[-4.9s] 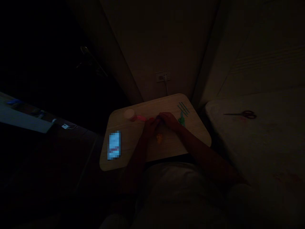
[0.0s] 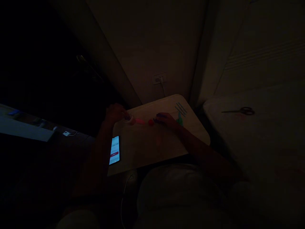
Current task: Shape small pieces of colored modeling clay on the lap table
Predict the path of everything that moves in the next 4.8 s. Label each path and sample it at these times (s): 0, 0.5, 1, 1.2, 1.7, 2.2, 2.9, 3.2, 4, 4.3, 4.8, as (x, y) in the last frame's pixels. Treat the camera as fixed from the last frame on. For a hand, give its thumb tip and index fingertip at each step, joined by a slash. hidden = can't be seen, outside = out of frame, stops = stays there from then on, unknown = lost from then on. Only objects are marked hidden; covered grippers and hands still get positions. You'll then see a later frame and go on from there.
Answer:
purple modeling clay: (156, 120) (155, 120) (156, 120) (157, 118) (159, 116) (160, 117) (159, 115) (163, 116) (160, 118) (157, 118) (155, 118)
right hand: (155, 118)/(156, 119) (156, 118)/(158, 119) (156, 118)/(157, 117) (158, 115)/(158, 114) (160, 110)/(156, 116) (161, 107)/(154, 118) (160, 110)/(157, 115) (164, 106)/(164, 116) (160, 111)/(156, 117) (157, 119)/(155, 118) (157, 117)/(157, 115)

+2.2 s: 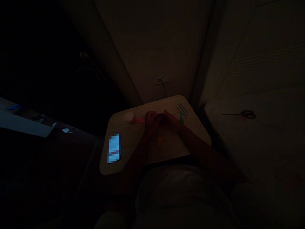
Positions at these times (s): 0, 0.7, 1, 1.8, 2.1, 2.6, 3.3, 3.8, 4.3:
left hand: (159, 118)/(156, 114) (161, 116)/(162, 113) (160, 114)/(159, 112) (162, 121)/(161, 117) (157, 119)/(157, 118) (153, 116)/(155, 117) (157, 117)/(158, 114) stops
right hand: (163, 107)/(156, 117) (162, 109)/(159, 115) (166, 106)/(165, 116) (162, 111)/(157, 117) (158, 118)/(156, 117) (158, 117)/(158, 114) (159, 118)/(158, 116) (158, 120)/(155, 119) (159, 114)/(158, 115)

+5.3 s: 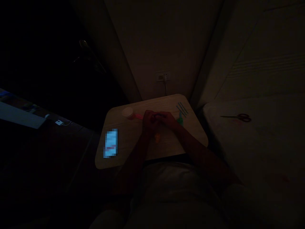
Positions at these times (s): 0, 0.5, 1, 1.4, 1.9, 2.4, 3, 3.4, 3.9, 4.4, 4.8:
purple modeling clay: (156, 116) (159, 115) (160, 115) (157, 116) (158, 115) (157, 115) (156, 115) (157, 114) (160, 111) (163, 114) (162, 115)
left hand: (159, 117)/(158, 114) (158, 116)/(160, 112) (162, 117)/(161, 115) (161, 117)/(161, 116) (158, 117)/(159, 114) (158, 116)/(157, 113) (155, 114)/(155, 114) (156, 115)/(156, 113) (152, 115)/(152, 110) (146, 121)/(148, 114) (146, 114)/(147, 112)
right hand: (155, 118)/(154, 116) (158, 114)/(157, 117) (160, 112)/(155, 117) (157, 118)/(155, 118) (161, 112)/(158, 115) (159, 115)/(156, 113) (156, 118)/(156, 115) (158, 114)/(158, 113) (161, 111)/(161, 110) (165, 112)/(162, 110) (168, 111)/(164, 108)

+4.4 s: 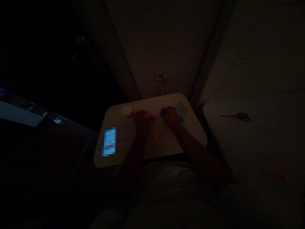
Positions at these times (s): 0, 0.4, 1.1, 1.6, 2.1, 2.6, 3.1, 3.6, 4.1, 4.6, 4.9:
pink modeling clay: hidden hidden (156, 114) (155, 116) (153, 115) (153, 113) (154, 115) (154, 116) (141, 111) (151, 115) (154, 114)
left hand: (145, 119)/(148, 113) (145, 113)/(147, 111) (153, 114)/(153, 114) (156, 115)/(156, 116) (154, 114)/(152, 118) (152, 113)/(149, 111) (153, 115)/(153, 114) (150, 112)/(151, 114) (139, 108)/(139, 110) (146, 111)/(145, 112) (151, 113)/(149, 112)
right hand: (165, 111)/(161, 109) (167, 110)/(163, 107) (156, 115)/(155, 114) (156, 116)/(153, 118) (155, 116)/(151, 117) (154, 118)/(150, 110) (154, 116)/(155, 117) (153, 115)/(156, 117) (162, 109)/(161, 110) (158, 112)/(159, 112) (158, 113)/(158, 113)

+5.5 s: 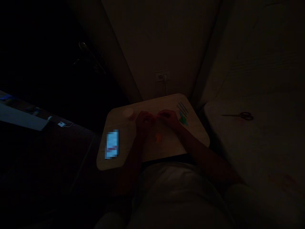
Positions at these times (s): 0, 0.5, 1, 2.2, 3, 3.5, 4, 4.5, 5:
left hand: (154, 117)/(153, 117) (128, 110)/(126, 111) (128, 110)/(126, 109) unknown

